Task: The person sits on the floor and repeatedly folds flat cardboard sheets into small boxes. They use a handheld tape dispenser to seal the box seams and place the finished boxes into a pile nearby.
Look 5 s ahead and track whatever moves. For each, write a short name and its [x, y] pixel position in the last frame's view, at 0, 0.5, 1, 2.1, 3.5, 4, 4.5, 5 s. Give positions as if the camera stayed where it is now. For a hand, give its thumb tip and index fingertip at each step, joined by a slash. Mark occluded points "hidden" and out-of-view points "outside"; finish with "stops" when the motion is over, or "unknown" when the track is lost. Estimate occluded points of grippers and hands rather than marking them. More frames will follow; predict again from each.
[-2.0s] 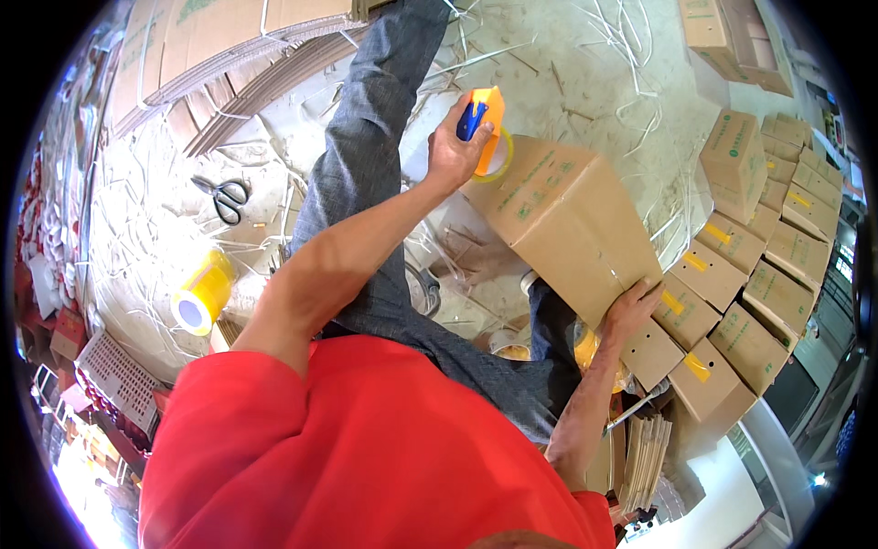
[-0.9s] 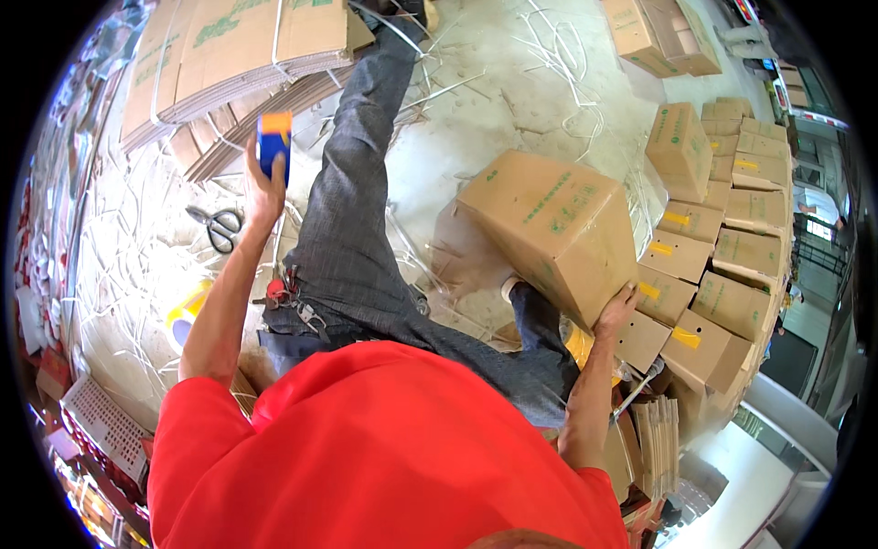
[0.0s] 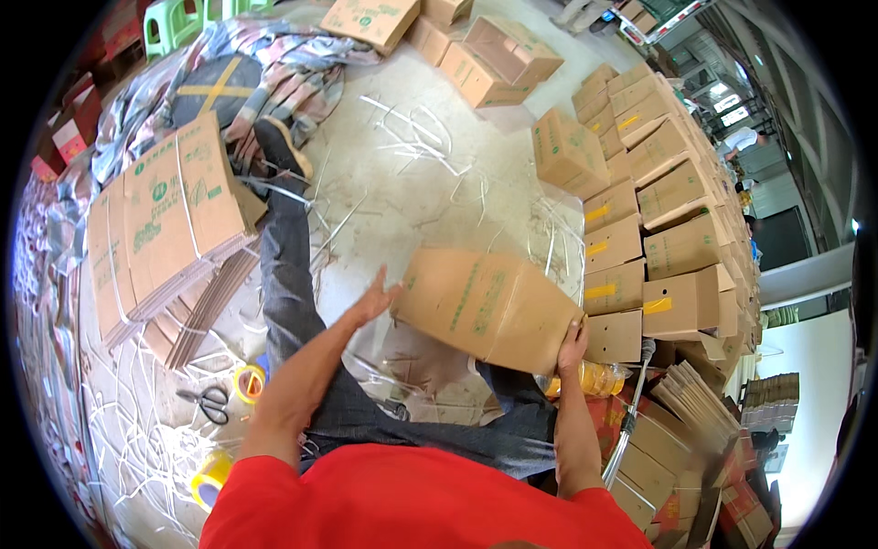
taped brown cardboard box: [487, 309] [477, 306] outside hidden hidden hidden hidden hidden
black scissors: [207, 402] hidden hidden [213, 396] [176, 311] [172, 313] [163, 311] [174, 335]
left hand: [408, 285]/[396, 267] [418, 261]/[424, 246] [533, 79]/[510, 38] [230, 397]/[212, 407] [175, 305]/[172, 299] [167, 304]/[168, 299] [158, 302]/[157, 298] [171, 328]/[170, 327]
right hand: [574, 321]/[581, 316] [553, 323]/[553, 314] [565, 317]/[571, 310] [494, 304]/[497, 291] [460, 293]/[459, 280] stops

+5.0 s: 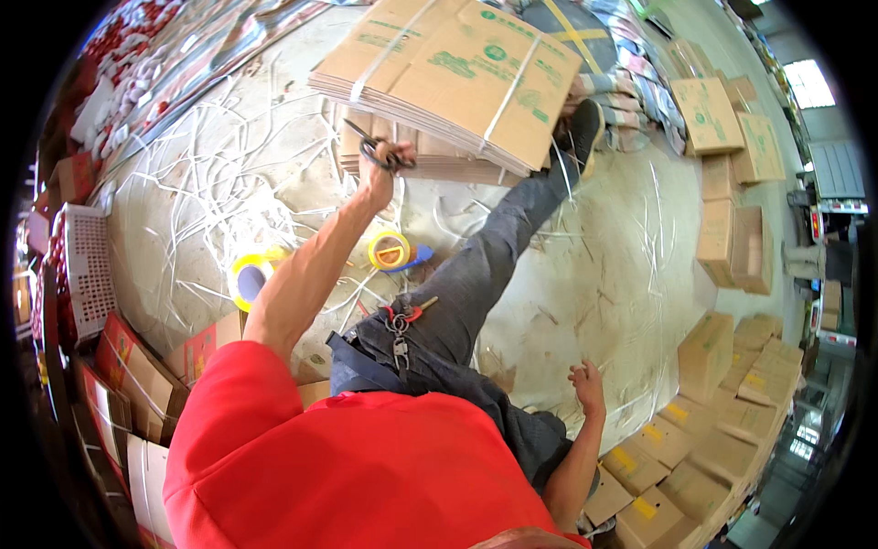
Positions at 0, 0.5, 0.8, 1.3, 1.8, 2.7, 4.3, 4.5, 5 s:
black scissors: [379, 148] [500, 203] [505, 197] [514, 186] [521, 183] [520, 186] [329, 231] stops
left hand: [390, 144]/[386, 140] [505, 197]/[512, 192] [511, 207]/[519, 193] [526, 185]/[526, 181] [531, 181]/[531, 178] [531, 186]/[523, 178] [429, 185]/[424, 168] [489, 156]/[479, 149] [485, 163]/[479, 173]
right hand: [576, 368]/[581, 359] [576, 372]/[583, 363] [575, 375]/[583, 365] [574, 377]/[581, 368] [572, 378]/[578, 370] [570, 378]/[577, 369] [565, 378]/[570, 370] stops

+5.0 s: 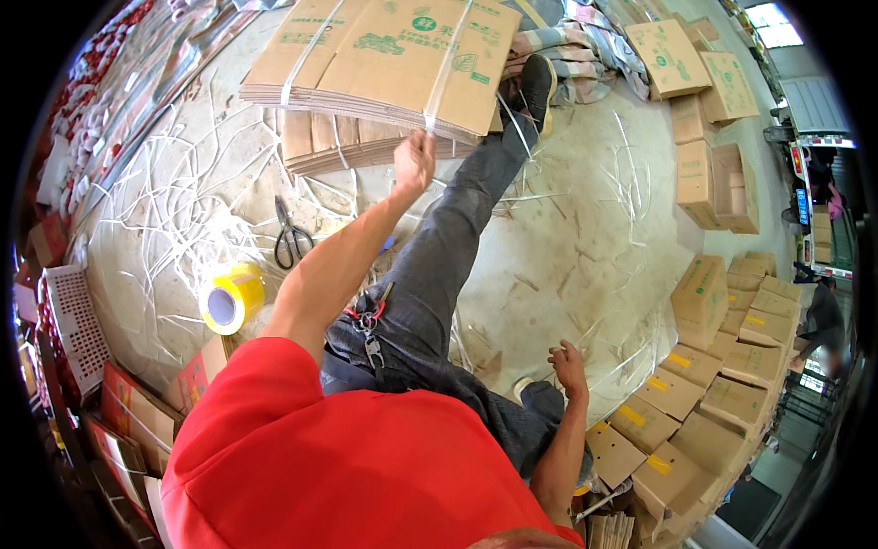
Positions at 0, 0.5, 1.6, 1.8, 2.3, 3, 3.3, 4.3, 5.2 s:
white plastic packing strap: [447, 63] [463, 67] [568, 271] [515, 252] [560, 224] [656, 341] [718, 271] hidden hidden
foldable cardboard carton with green print: [384, 45] [384, 45] [373, 162] [376, 175] [386, 127] [383, 42] [387, 40] [387, 40] [395, 19]
left hand: [431, 139]/[427, 150] [453, 129]/[425, 125] [643, 393]/[640, 375] [603, 329]/[619, 305] [423, 255]/[452, 211] [519, 123]/[531, 74] [588, 337]/[610, 298] [360, 151]/[364, 106] [411, 114]/[431, 103]
right hand: [555, 350]/[560, 340] [557, 347]/[562, 336] [606, 282]/[622, 261] [601, 288]/[593, 268] [638, 294]/[639, 285] [643, 365]/[637, 364] [682, 284]/[660, 265] [545, 294]/[550, 284] [552, 325]/[558, 315]

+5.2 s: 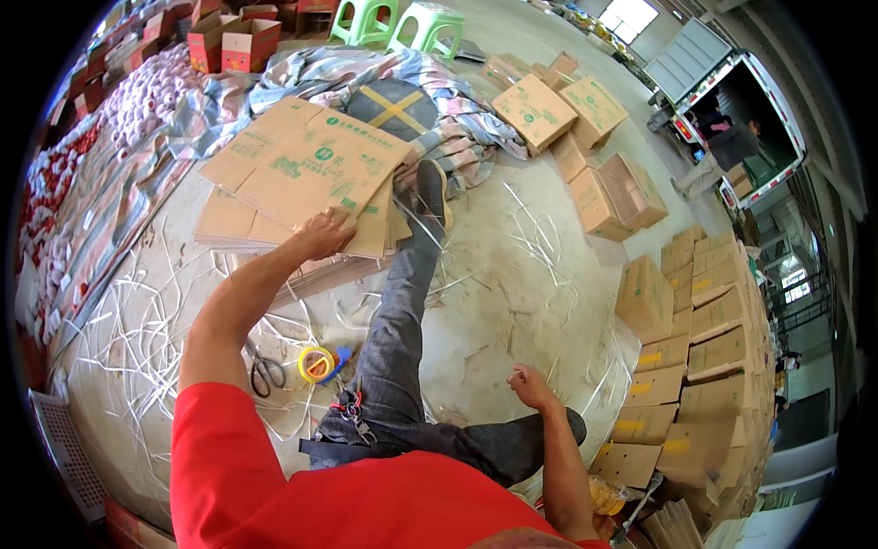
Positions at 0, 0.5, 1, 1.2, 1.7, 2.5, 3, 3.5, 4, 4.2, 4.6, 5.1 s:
foldable cardboard carton with green print: [309, 162] [367, 169] [599, 370] [587, 386] [598, 394] [563, 398] [563, 366] [552, 352] [558, 353] [561, 351] [551, 351] [547, 356]
left hand: [337, 241]/[351, 228] [416, 234]/[436, 210] [639, 377]/[659, 357] [551, 351]/[560, 334] [517, 385]/[517, 372] [466, 346]/[454, 339] [499, 304]/[499, 292] [504, 326]/[507, 316] [504, 382]/[488, 360] [523, 357]/[507, 339] [515, 335]/[515, 318] [491, 325]/[491, 277]
right hand: [510, 377]/[513, 368] [530, 360]/[542, 339] [628, 382]/[624, 380] [615, 405]/[606, 403] [618, 399]/[611, 394] [574, 401]/[575, 400] [584, 407]/[579, 399] [559, 382]/[576, 377] [563, 374]/[555, 370] [580, 383]/[571, 373] [557, 403]/[554, 400] [538, 392]/[535, 394]

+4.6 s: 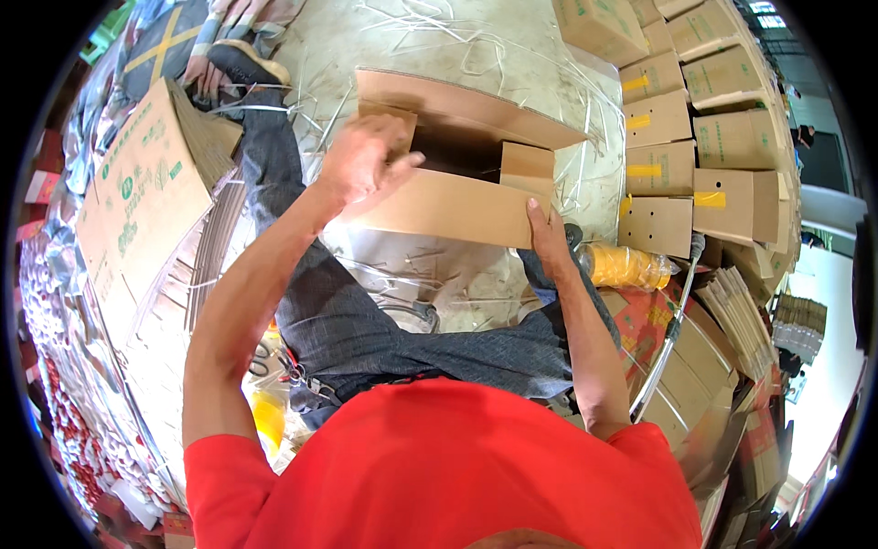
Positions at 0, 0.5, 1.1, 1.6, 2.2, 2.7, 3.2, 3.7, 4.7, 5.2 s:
blue and orange tape dispenser: [270, 328] [270, 328] [270, 328] [270, 328] [270, 328] [270, 328] [286, 305] [256, 234] [520, 182] [520, 181]
foldable cardboard carton with green print: [460, 165] [421, 162] [426, 182] [420, 189] [424, 186] [419, 187] [451, 174] [437, 176] [427, 182] [431, 185]
left hand: [411, 156]/[398, 134] [372, 165]/[332, 110] [494, 131]/[513, 112] [471, 176]/[500, 162] [475, 182]/[495, 157] [261, 290]/[252, 283] [303, 306]/[288, 300] [290, 250]/[247, 229] [489, 200]/[503, 151] [492, 202]/[502, 152]
right hand: [533, 199]/[530, 193] [502, 194]/[504, 191] [496, 199]/[502, 187] [505, 208]/[528, 185] [515, 187]/[503, 183] [532, 180]/[517, 179] [562, 171]/[548, 172] [532, 183]/[521, 183] [541, 177]/[512, 195] [531, 176]/[510, 191]

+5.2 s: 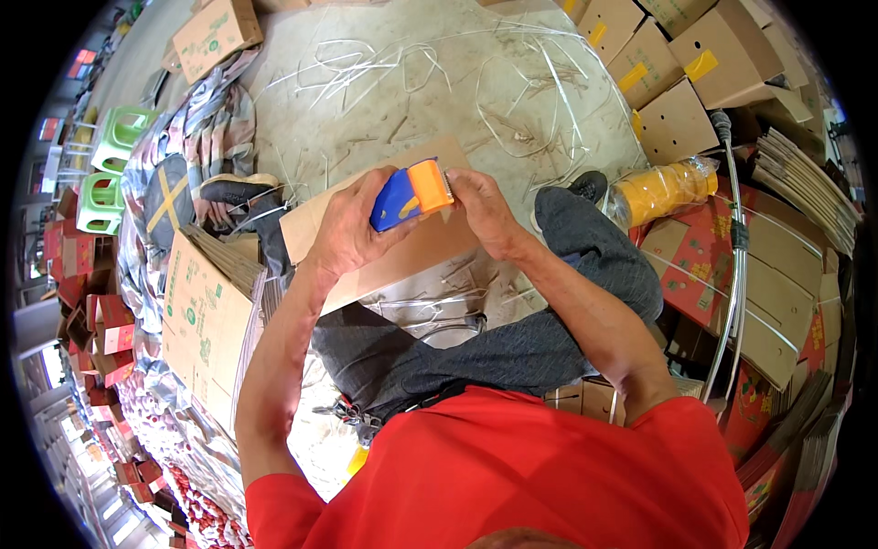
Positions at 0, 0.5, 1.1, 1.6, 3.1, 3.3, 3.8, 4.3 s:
blue and orange tape dispenser: [410, 195] [427, 197] [419, 204] [427, 202] [436, 205] [438, 206] [283, 283] [288, 281]
foldable cardboard carton with green print: [384, 226] [386, 231] [386, 231] [386, 231] [377, 230] [369, 233] [367, 234] [382, 224]
left hand: [416, 221]/[399, 175] [410, 232]/[434, 175] [404, 230]/[432, 181] [413, 222]/[436, 182] [430, 211]/[433, 188] [422, 206]/[435, 191] [273, 294]/[286, 261] [292, 296]/[297, 258]
right hand: [448, 173]/[442, 197] [495, 153]/[495, 171] [526, 154]/[533, 173] [487, 186]/[486, 198] [461, 168]/[463, 188] [457, 175]/[458, 189] [462, 170]/[466, 190] [490, 152]/[489, 164]

